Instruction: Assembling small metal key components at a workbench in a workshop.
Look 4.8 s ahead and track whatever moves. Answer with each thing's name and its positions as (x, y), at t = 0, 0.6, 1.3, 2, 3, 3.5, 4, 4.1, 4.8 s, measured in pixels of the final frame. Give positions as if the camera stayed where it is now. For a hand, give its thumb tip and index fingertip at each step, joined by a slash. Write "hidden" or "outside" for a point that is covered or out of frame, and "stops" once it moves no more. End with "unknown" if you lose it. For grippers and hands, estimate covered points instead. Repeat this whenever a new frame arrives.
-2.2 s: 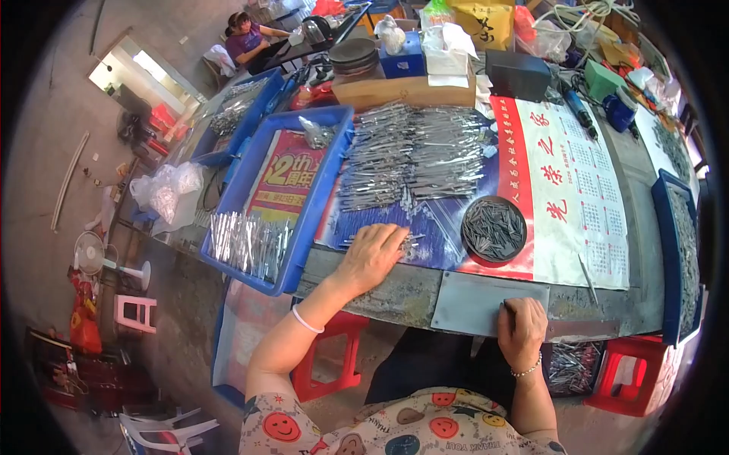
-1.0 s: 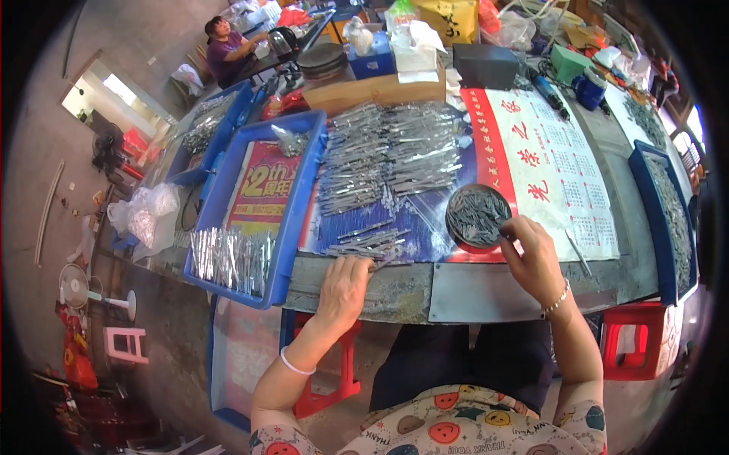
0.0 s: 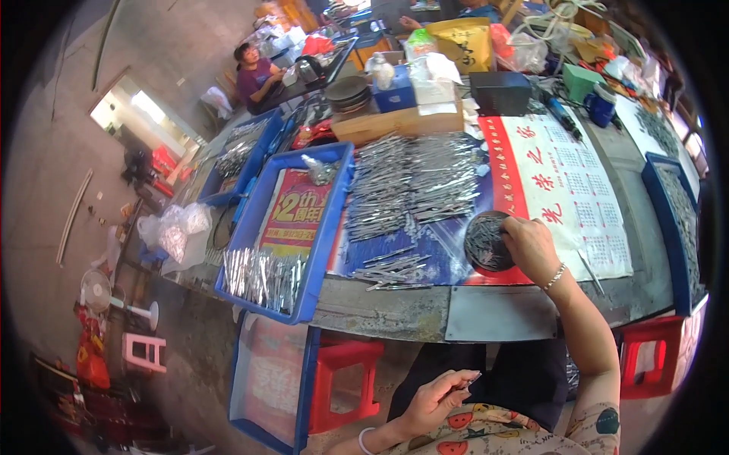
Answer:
slim silver metal component: (465, 383) (488, 388) (493, 373) (488, 377) (489, 380) (492, 381) (492, 384) (491, 384) (489, 404)
small dark hand tool: hidden (517, 235) (524, 318) (513, 368) (518, 356) (521, 360) (518, 361) (519, 359) (517, 383)
tiny dark metal pin: hidden hidden hidden (505, 364) (507, 370) (510, 372) (507, 375) (508, 375) (503, 399)
left hand: (466, 393)/(475, 370) (484, 394)/(495, 378) (489, 385)/(499, 366) (481, 383)/(488, 373) (485, 385)/(493, 375) (487, 386)/(495, 376) (488, 389)/(494, 380) (487, 389)/(493, 380) (481, 406)/(488, 399)
right hand: (508, 236)/(510, 233) (515, 241)/(522, 233) (528, 317)/(519, 303) (516, 366)/(511, 359) (516, 371)/(517, 358) (518, 372)/(520, 359) (515, 376)/(518, 363) (514, 377)/(520, 363) (513, 396)/(516, 387)

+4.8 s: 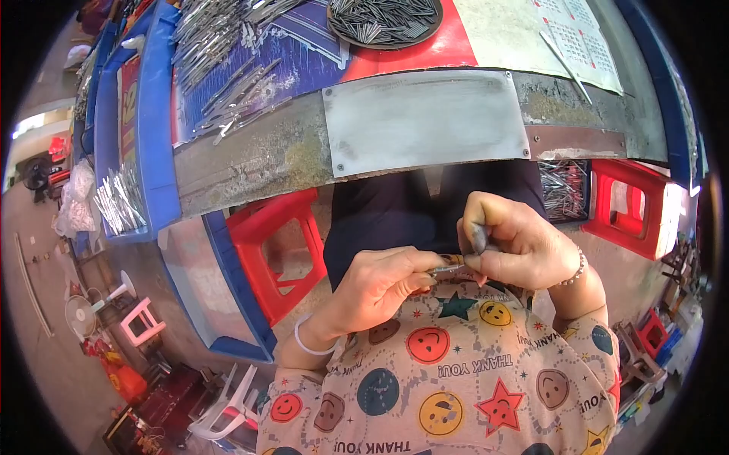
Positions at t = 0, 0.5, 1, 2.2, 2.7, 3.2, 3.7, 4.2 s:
slim silver metal component: (441, 270) (444, 282) (443, 279) (442, 259) (418, 236) (401, 235) (394, 232) hidden
small dark hand tool: (478, 238) (478, 253) (466, 270) (457, 254) (445, 229) (423, 227) (411, 222) (430, 180)
left hand: (428, 275)/(437, 262) (434, 288)/(443, 270) (427, 293)/(445, 269) (416, 279)/(428, 248) (400, 254)/(398, 232) (385, 253)/(381, 229) (378, 248)/(373, 227) (254, 166)/(248, 144)
right hand: (475, 260)/(478, 247) (477, 275)/(481, 263) (474, 284)/(468, 271) (456, 249)/(464, 248) (447, 224)/(450, 229) (417, 221)/(424, 225) (408, 223)/(415, 221) (434, 168)/(436, 168)

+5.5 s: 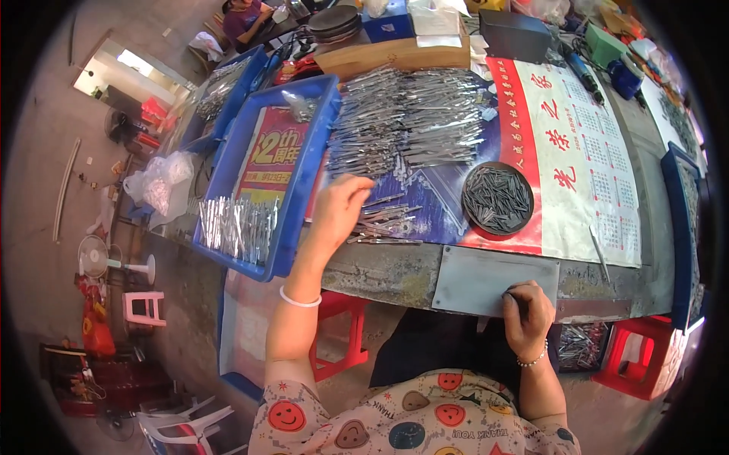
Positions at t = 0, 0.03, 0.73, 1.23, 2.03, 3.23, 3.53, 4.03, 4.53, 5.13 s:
slim silver metal component: hidden hidden hidden (468, 359) (485, 355) (476, 355) (474, 352) (471, 353) (467, 375) (476, 352)
small dark hand tool: (511, 297) (511, 297) (530, 255) (529, 234) (525, 203) (490, 357) (490, 354) (485, 351) (478, 369) (493, 346)
left hand: (367, 192)/(368, 184) (371, 194)/(373, 186) (400, 264)/(396, 260) (459, 367)/(469, 354) (482, 362)/(491, 349) (468, 364)/(475, 354) (466, 361)/(475, 352) (462, 361)/(469, 353) (459, 379)/(467, 377) (460, 359)/(466, 346)
right hand: (508, 297)/(513, 294) (508, 297)/(513, 294) (528, 260)/(533, 253) (520, 197)/(519, 192) (526, 216)/(520, 196) (495, 338)/(500, 344) (495, 330)/(499, 335) (490, 331)/(495, 335) (477, 371)/(488, 364) (488, 342)/(491, 343)

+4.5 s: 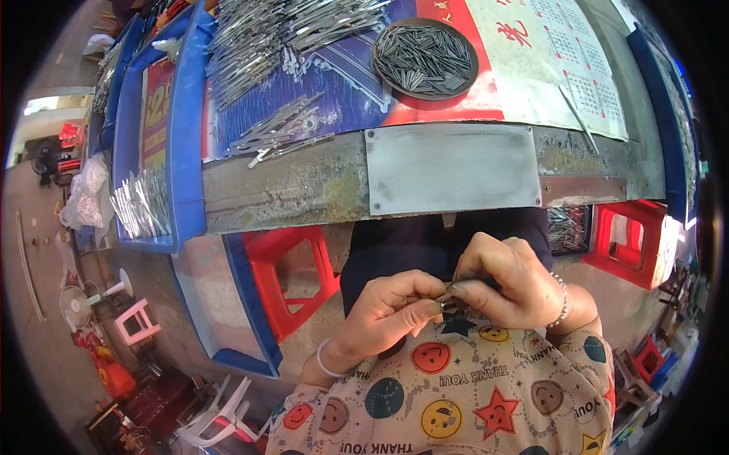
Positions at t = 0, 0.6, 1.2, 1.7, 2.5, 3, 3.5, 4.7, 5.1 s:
slim silver metal component: (443, 298) (448, 265) (447, 262) (416, 238) hidden hidden hidden hidden hidden
slim silver metal component: hidden hidden hidden hidden hidden (322, 143) (309, 141) (425, 278) (422, 286)
small dark hand tool: (456, 289) (469, 252) (465, 250) (468, 227) (481, 195) (472, 194) (467, 191) (444, 47) (454, 36)
left hand: (435, 305)/(445, 299) (430, 276)/(432, 260) (427, 276)/(431, 257) (399, 254)/(397, 237) (277, 162)/(269, 141) (320, 149)/(310, 137) (316, 147)/(297, 140) (436, 285)/(433, 269) (434, 295)/(428, 279)
right hand: (456, 293)/(468, 280) (460, 249)/(465, 248) (456, 248)/(465, 252) (493, 219)/(477, 218) (484, 191)/(488, 190) (477, 192)/(482, 190) (470, 191)/(476, 189) (455, 59)/(455, 46) (456, 48)/(459, 38)

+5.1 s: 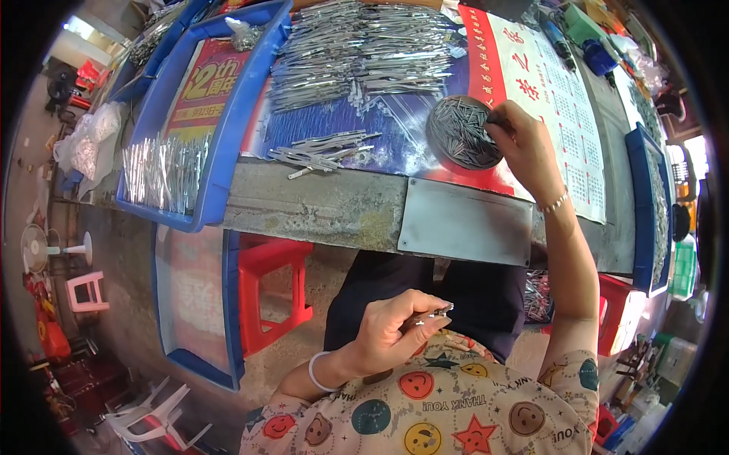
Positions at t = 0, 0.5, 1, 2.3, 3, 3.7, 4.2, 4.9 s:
slim silver metal component: (429, 315) (441, 314) (452, 317) (434, 319) (434, 332) (429, 326) (429, 327) (430, 345)
small dark hand tool: (493, 119) (489, 269) (472, 291) (470, 296) (466, 307) (469, 310) (469, 306) (461, 325)
tiny dark metal pin: hidden hidden (477, 283) (456, 310) (453, 325) (451, 324) (452, 324) hidden
left hand: (439, 324)/(436, 310) (449, 321)/(449, 309) (460, 328)/(459, 312) (438, 324)/(441, 312) (430, 338)/(434, 327) (434, 335)/(436, 323) (433, 336)/(434, 326) (426, 351)/(433, 341)
right hand: (492, 129)/(497, 122) (488, 270)/(495, 262) (475, 289)/(476, 274) (467, 311)/(476, 289) (462, 323)/(464, 309) (459, 327)/(469, 311) (462, 325)/(470, 307) (460, 339)/(458, 326)

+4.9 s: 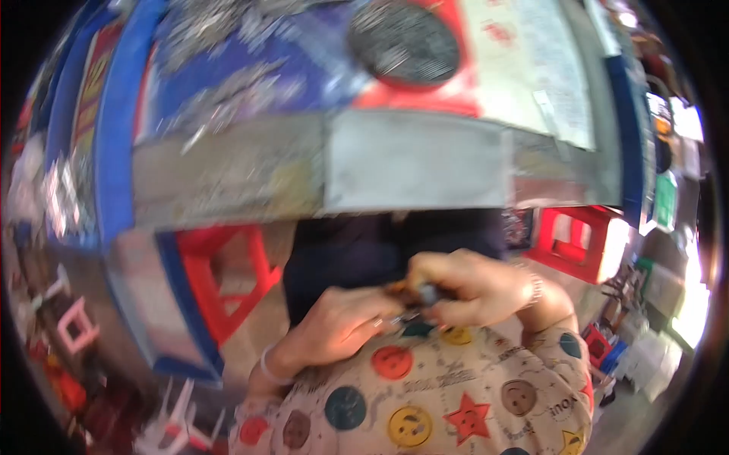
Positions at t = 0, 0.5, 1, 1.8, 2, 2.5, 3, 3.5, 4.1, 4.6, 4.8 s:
slim silver metal component: (396, 318) (372, 314) (366, 311) (365, 294) (368, 299) (388, 292) (391, 283) (389, 283) (391, 283) (382, 273) (314, 274)
small dark hand tool: (428, 295) (404, 306) (411, 284) (422, 280) (424, 280) (430, 278) (417, 267) (410, 270) (409, 269) (404, 261) (443, 223)
left hand: (393, 326)/(398, 313) (388, 320)/(384, 310) (392, 312)/(390, 305) (390, 297)/(392, 287) (394, 303)/(396, 293) (409, 303)/(408, 296) (394, 289)/(391, 279) (392, 288)/(386, 282) (391, 286)/(386, 283) (388, 281)/(380, 275) (329, 262)/(339, 262)
right hand: (430, 312)/(425, 297) (416, 320)/(410, 303) (408, 313)/(406, 294) (431, 286)/(427, 275) (429, 291)/(427, 280) (434, 274)/(434, 269) (418, 262)/(420, 258) (412, 264)/(417, 263) (407, 264)/(414, 266) (403, 258)/(406, 257) (454, 215)/(448, 208)

